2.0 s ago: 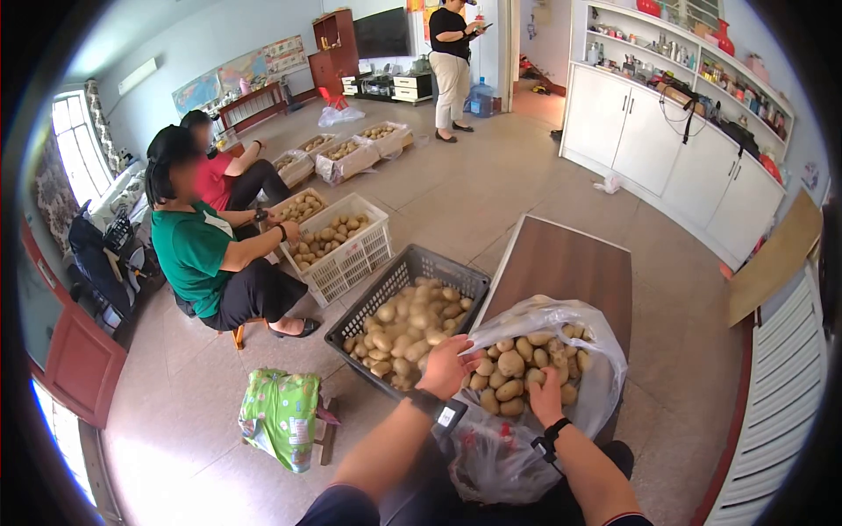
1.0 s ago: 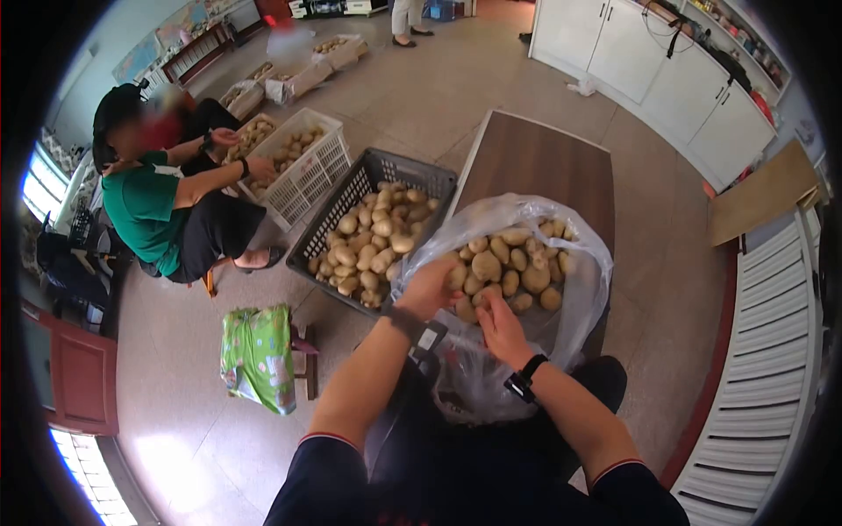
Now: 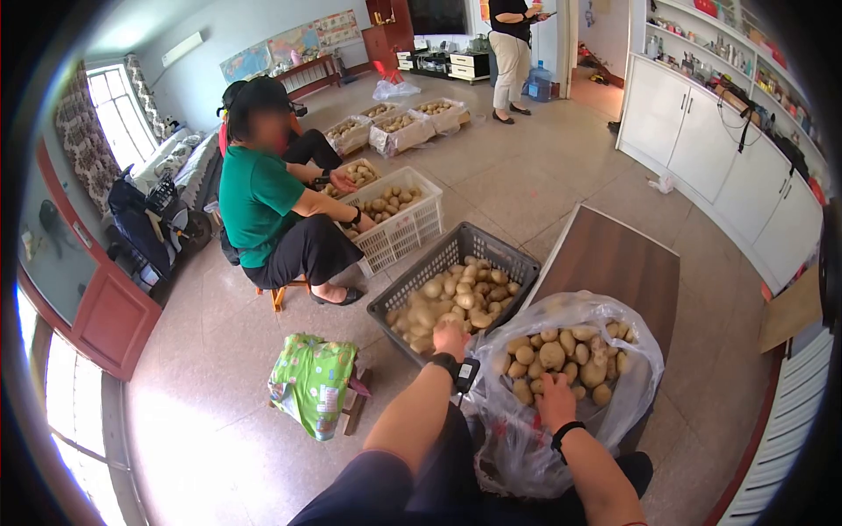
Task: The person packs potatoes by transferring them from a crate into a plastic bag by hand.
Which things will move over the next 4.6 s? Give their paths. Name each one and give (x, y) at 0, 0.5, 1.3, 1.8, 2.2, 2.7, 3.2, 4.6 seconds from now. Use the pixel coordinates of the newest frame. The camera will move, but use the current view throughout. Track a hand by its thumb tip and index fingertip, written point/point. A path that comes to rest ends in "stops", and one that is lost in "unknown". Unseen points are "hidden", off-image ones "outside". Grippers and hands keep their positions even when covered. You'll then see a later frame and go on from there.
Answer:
yellow-brown potato: (551, 377) (554, 374) (487, 329) (451, 326) (457, 324) hidden hidden hidden
small oval potato: hidden hidden hidden (549, 406) (561, 398) (538, 375) (525, 351) (452, 316)
left hand: (458, 323)/(458, 321) (513, 333)/(513, 335) (483, 321)/(488, 323) (463, 323)/(463, 321) (465, 317)/(462, 315) (543, 356)/(545, 359) (527, 337)/(531, 344) (462, 324)/(462, 314)
right hand: (539, 398)/(545, 378) (554, 376)/(561, 374) (543, 404)/(544, 391) (549, 420)/(553, 399) (555, 403)/(564, 397) (546, 372)/(541, 387) (562, 400)/(570, 389) (564, 410)/(573, 403)

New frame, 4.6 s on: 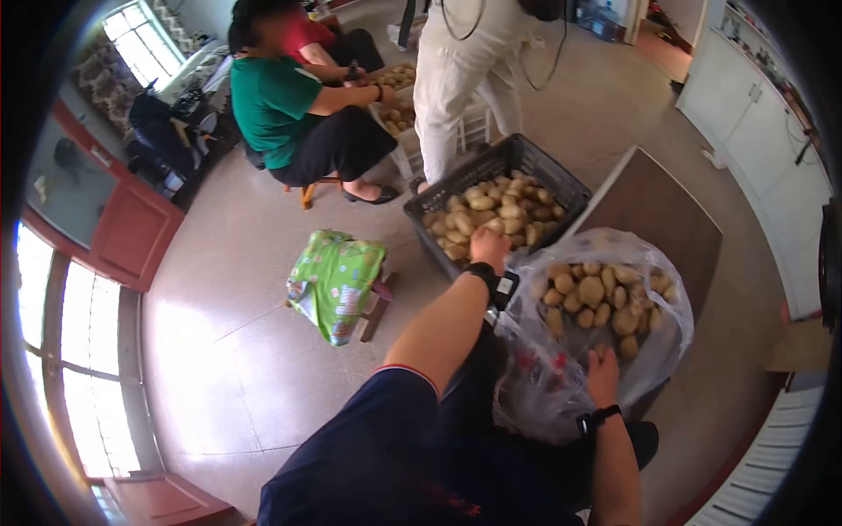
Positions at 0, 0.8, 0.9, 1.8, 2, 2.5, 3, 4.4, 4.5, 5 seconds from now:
small tan potato: (600, 351) (586, 333) (589, 331) (545, 270) (528, 256) (502, 237) (510, 243) hidden hidden hidden
small round potato: (629, 346) (629, 346) (629, 346) (629, 346) (628, 343) (612, 350) (601, 354) (572, 297) (571, 289) (517, 239)
left hand: (503, 238)/(504, 228) (562, 268)/(562, 270) (563, 270)/(561, 272) (546, 254)/(550, 261) (529, 255)/(532, 247) (502, 234)/(497, 231) (518, 236)/(520, 239) (591, 281)/(589, 293) (585, 269)/(586, 283) (515, 223)/(521, 231)
right hand: (593, 354)/(602, 349) (580, 335)/(581, 335) (581, 334)/(584, 331) (607, 344)/(620, 330) (623, 346)/(638, 332) (608, 360)/(620, 342) (599, 365)/(614, 348) (592, 294)/(582, 305) (589, 299)/(587, 303) (594, 307)/(598, 282)

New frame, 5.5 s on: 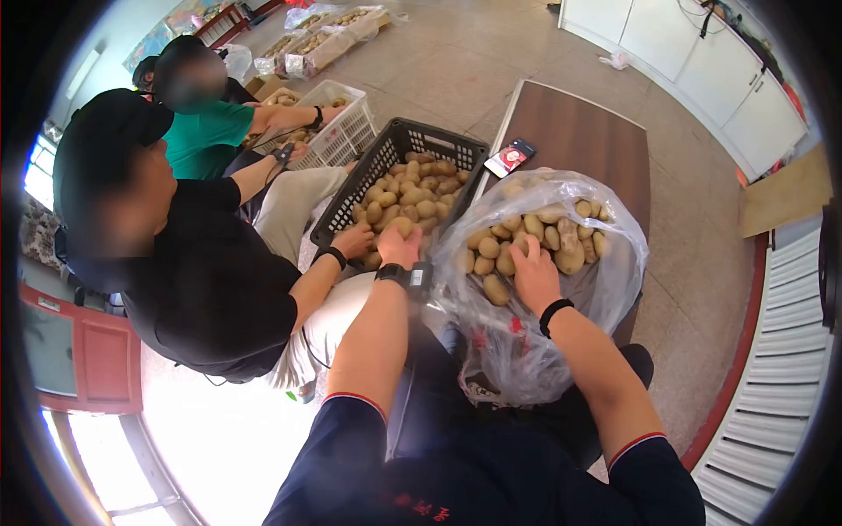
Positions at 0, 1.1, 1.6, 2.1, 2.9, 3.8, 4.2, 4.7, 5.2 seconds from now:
large round potato: (524, 245) (543, 267) (545, 272) (508, 277) (446, 229) (400, 230) hidden hidden hidden
small pale potato: hidden hidden hidden hidden hidden (548, 297) (518, 268) (483, 247) (401, 230)
left hand: (402, 221)/(402, 221) (442, 212)/(445, 210) (488, 238)/(487, 238) (522, 257)/(522, 266) (448, 222)/(450, 222) (411, 226)/(406, 219) (473, 228)/(477, 232) (481, 232)/(491, 238) (426, 231)/(417, 232)
right hand: (524, 266)/(515, 250) (534, 291)/(531, 274) (542, 284)/(550, 260) (519, 271)/(522, 279) (544, 324)/(539, 304) (545, 296)/(539, 291) (521, 265)/(515, 272) (508, 264)/(507, 263) (658, 350)/(660, 344)

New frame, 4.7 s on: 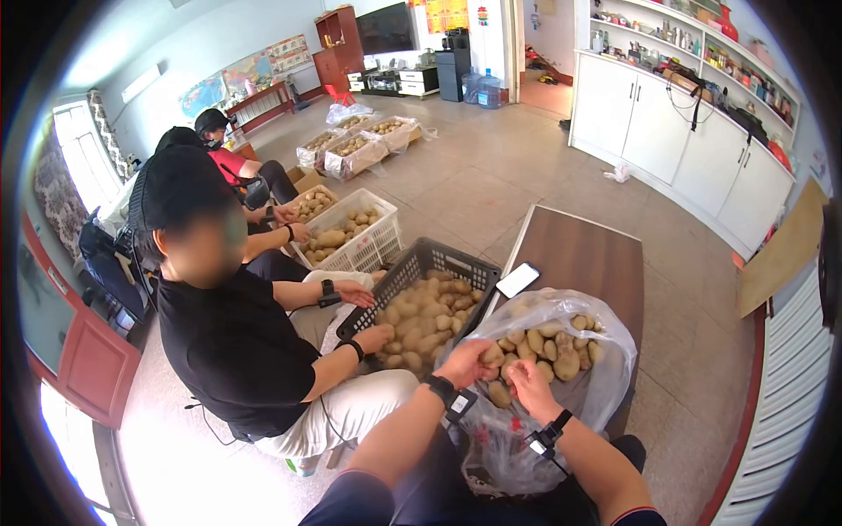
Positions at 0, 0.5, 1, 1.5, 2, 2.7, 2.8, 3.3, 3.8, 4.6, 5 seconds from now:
small pale potato: (491, 354) (421, 337) (422, 339) hidden hidden hidden hidden hidden hidden hidden hidden
large knobby potato: (566, 362) (566, 362) (566, 362) (566, 362) (566, 362) (563, 344) (561, 343) (547, 361) (512, 372) (429, 336) (421, 338)
left hand: (490, 342)/(497, 347) (442, 340)/(435, 340) (442, 337)/(439, 344) (440, 336)/(436, 330) (455, 336)/(455, 337) (494, 339)/(495, 340) (496, 340)/(497, 342) (507, 346)/(508, 350) (512, 351)/(518, 363) (428, 323)/(439, 326) (415, 327)/(424, 326)
right hand: (511, 368)/(510, 368) (644, 431)/(646, 426) unknown

